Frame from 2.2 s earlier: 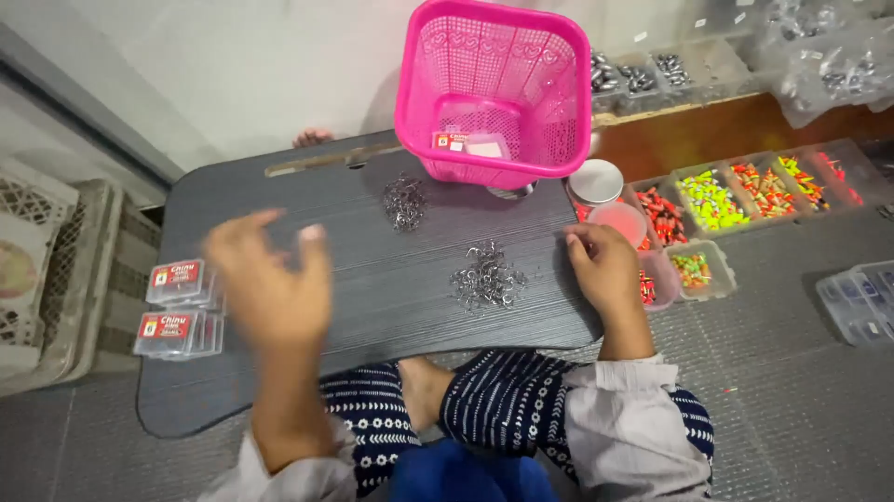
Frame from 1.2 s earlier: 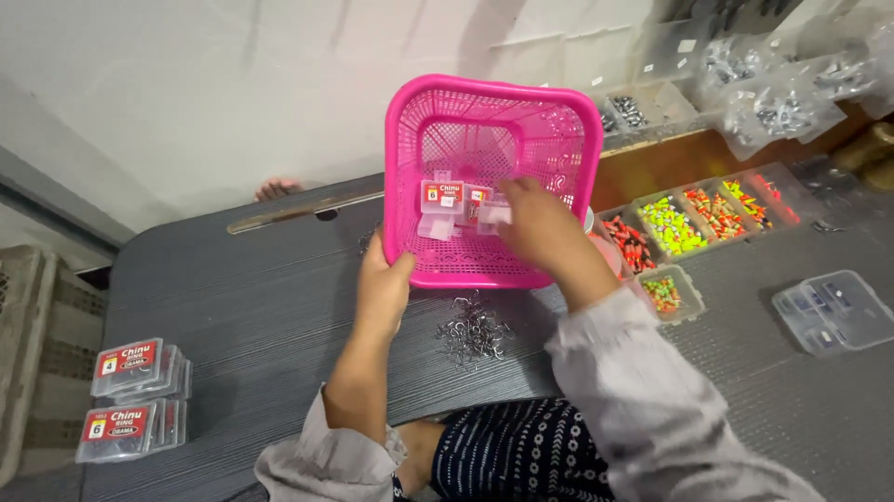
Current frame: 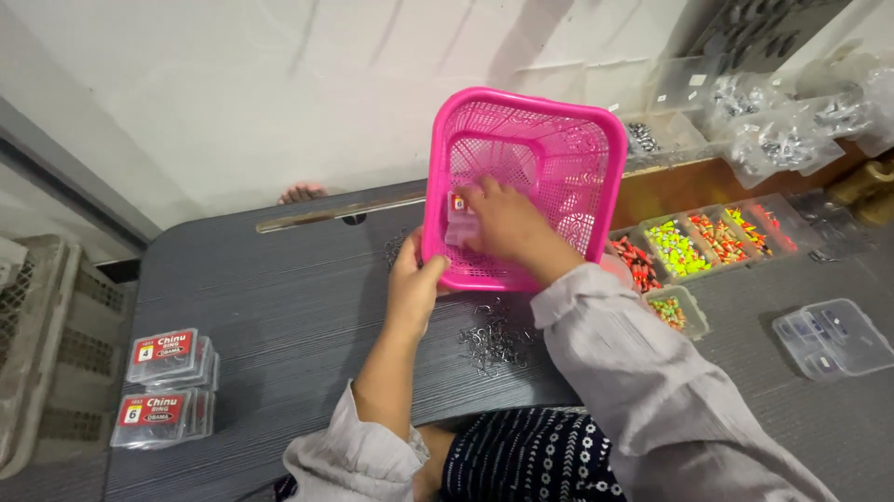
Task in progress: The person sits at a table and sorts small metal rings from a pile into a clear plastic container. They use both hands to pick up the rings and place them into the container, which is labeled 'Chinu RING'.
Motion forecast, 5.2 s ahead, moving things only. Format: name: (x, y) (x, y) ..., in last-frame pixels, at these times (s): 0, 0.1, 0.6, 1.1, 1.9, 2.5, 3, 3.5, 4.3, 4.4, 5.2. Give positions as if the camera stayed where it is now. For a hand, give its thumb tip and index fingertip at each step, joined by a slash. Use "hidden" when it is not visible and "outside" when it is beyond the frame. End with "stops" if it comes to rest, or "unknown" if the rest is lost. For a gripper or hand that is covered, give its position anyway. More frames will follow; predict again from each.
pink plastic basket: (524, 188) (522, 186) (525, 183) (509, 158) (511, 193) stops
clear Chinu Ring box, size 6: (462, 212) (461, 213) (468, 206) (605, 234) (446, 388) (418, 346) (424, 356) (433, 367) (435, 370) (435, 368) (423, 359)
clear Chinu Ring box, size 4: (517, 232) (517, 232) (518, 232) (513, 209) stops
left hand: (450, 259)/(432, 229) (448, 259)/(431, 230) (452, 254)/(435, 227) (453, 184)/(433, 188) (430, 404)/(452, 369) (406, 392)/(408, 379) (422, 392)/(417, 363) (444, 408)/(426, 375) (448, 411)/(427, 375) (449, 412)/(426, 375) (432, 371)/(428, 371)
right hand: (466, 243)/(458, 188) (463, 240)/(456, 192) (485, 205)/(481, 184) (612, 261)/(648, 241) (451, 415)/(463, 405) (503, 350)/(505, 338) (513, 344)/(515, 340) (510, 340)/(509, 334) (502, 346)/(504, 340) (500, 347)/(501, 341) (451, 377)/(456, 373)

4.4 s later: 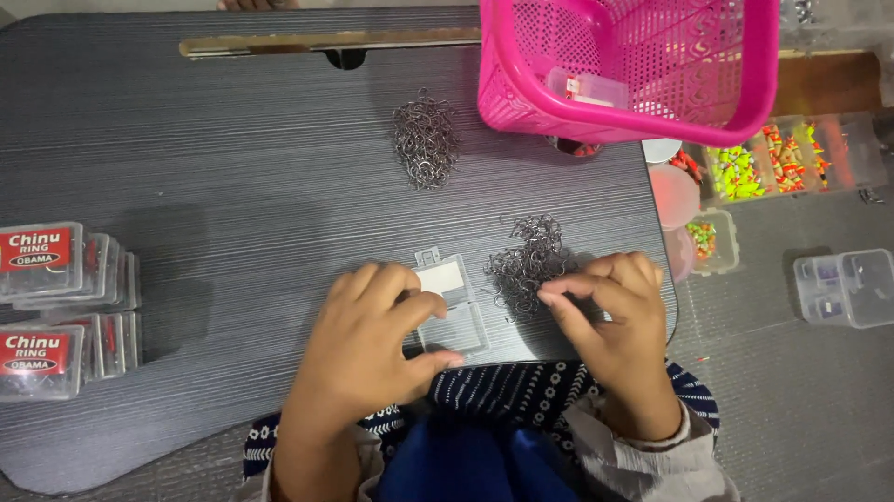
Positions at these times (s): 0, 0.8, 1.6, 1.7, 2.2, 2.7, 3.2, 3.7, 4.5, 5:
left hand: (464, 369)/(436, 316) (455, 332)/(448, 330) (465, 346)/(442, 341) (472, 361)/(446, 333) (470, 381)/(449, 315) (476, 382)/(448, 310) (477, 380)/(447, 307) (476, 382)/(449, 302) (476, 370)/(454, 311) (465, 345)/(461, 322)
right hand: (543, 293)/(547, 285) (477, 334)/(485, 330) (557, 327)/(553, 320) (540, 332)/(540, 324) (522, 325)/(535, 315) (503, 336)/(505, 327) (507, 318)/(518, 292) (528, 320)/(534, 294) (533, 301)/(529, 295) (488, 335)/(483, 329)

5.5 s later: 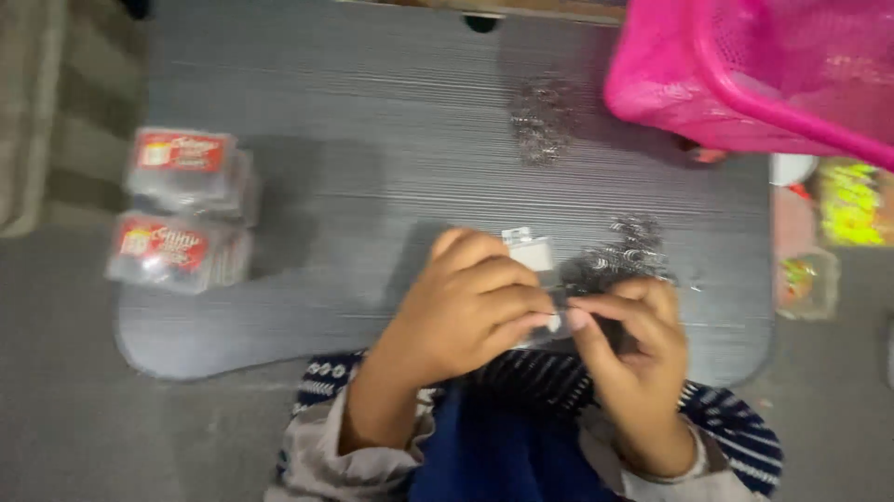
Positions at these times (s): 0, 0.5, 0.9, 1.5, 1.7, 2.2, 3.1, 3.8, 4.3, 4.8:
left hand: (548, 317)/(551, 307) (547, 306)/(541, 300) (557, 328)/(534, 321) (555, 320)/(529, 310) (550, 310)/(526, 306) (548, 307)/(524, 303) (562, 322)/(559, 295) (555, 329)/(548, 318) (540, 296)/(539, 292) (545, 311)/(545, 304)
right hand: (571, 313)/(576, 299) (613, 315)/(599, 306) (604, 318)/(606, 302) (609, 300)/(607, 289) (599, 319)/(605, 307) (606, 308)/(610, 291) (625, 303)/(614, 300) (577, 333)/(561, 327) (551, 346)/(554, 325) (560, 321)/(565, 311)

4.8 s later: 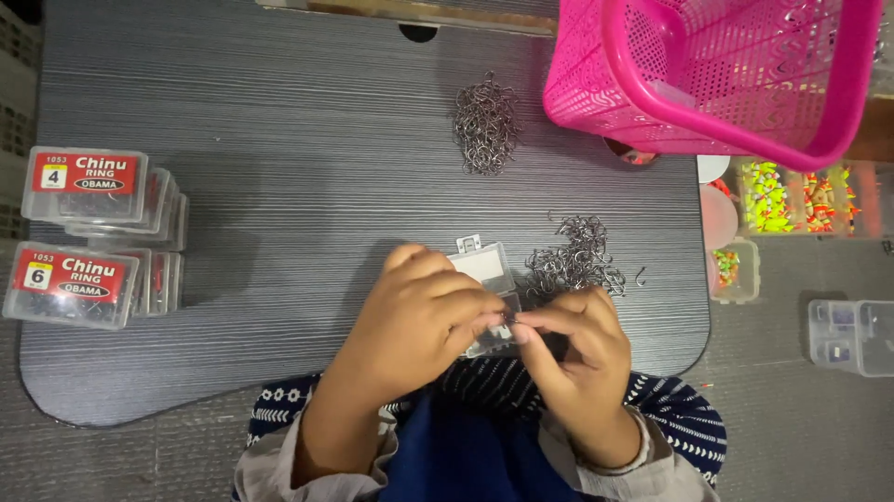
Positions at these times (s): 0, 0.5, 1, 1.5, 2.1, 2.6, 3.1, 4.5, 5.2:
left hand: (501, 318)/(500, 311) (498, 324)/(495, 323) (509, 315)/(501, 284) (505, 301)/(502, 281) stops
right hand: (516, 326)/(520, 316) (502, 330)/(507, 318) (556, 311)/(554, 298) (530, 293)/(535, 286) (570, 297)/(568, 293) (543, 310)/(555, 297) (567, 298)/(564, 290) (550, 302)/(531, 288) (554, 313)/(557, 300)

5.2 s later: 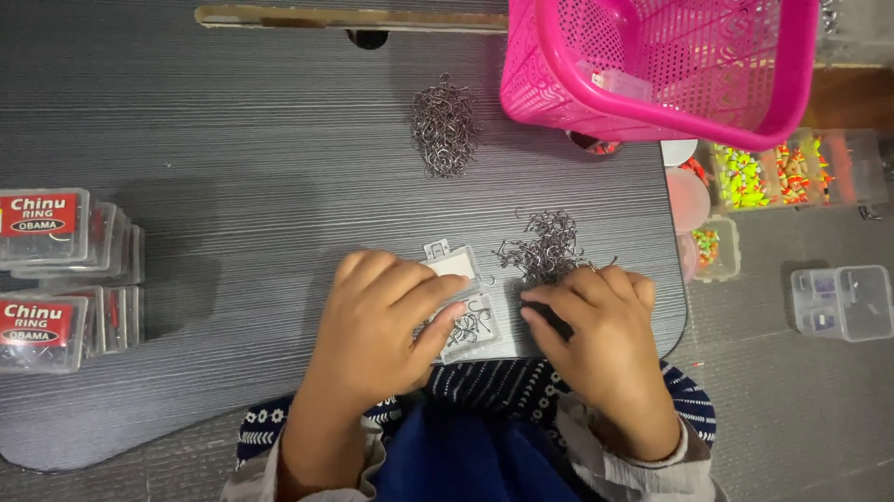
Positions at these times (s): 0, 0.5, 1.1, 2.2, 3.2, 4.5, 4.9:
left hand: (460, 304)/(463, 286) (463, 303)/(462, 281) (451, 305)/(451, 279) (478, 247)/(468, 235) (460, 247)/(465, 232) (498, 268)/(497, 255) (502, 267)/(496, 260)
right hand: (524, 310)/(526, 297) (511, 304)/(499, 288) (490, 302)/(493, 291) (621, 262)/(620, 253) (615, 267)/(615, 259) (536, 295)/(539, 287) (532, 296)/(537, 289)

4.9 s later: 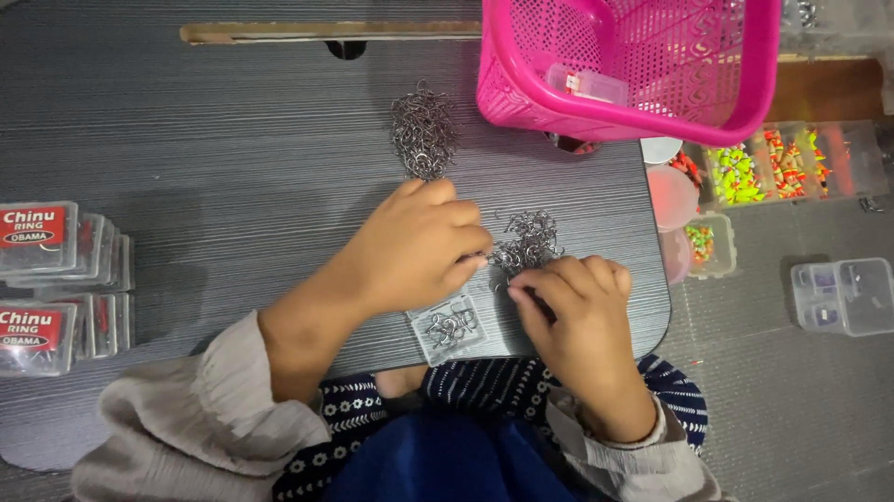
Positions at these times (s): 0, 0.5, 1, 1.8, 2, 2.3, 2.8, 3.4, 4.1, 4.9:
left hand: (481, 264)/(476, 257) (474, 259)/(480, 256) (475, 257)/(475, 254) (464, 248)/(469, 246) (462, 249)/(470, 250) (459, 248)/(474, 248) (459, 250)/(476, 247) (483, 259)/(480, 248) (487, 255)/(481, 250) (495, 273)/(490, 265)
right hand: (512, 291)/(516, 284) (491, 310)/(485, 295) (506, 286)/(508, 278) (493, 273)/(498, 259) (493, 274)/(496, 263) (494, 274)/(495, 265) (489, 278)/(490, 271) (540, 272)/(539, 259) (512, 269)/(515, 266) (541, 259)/(537, 260)

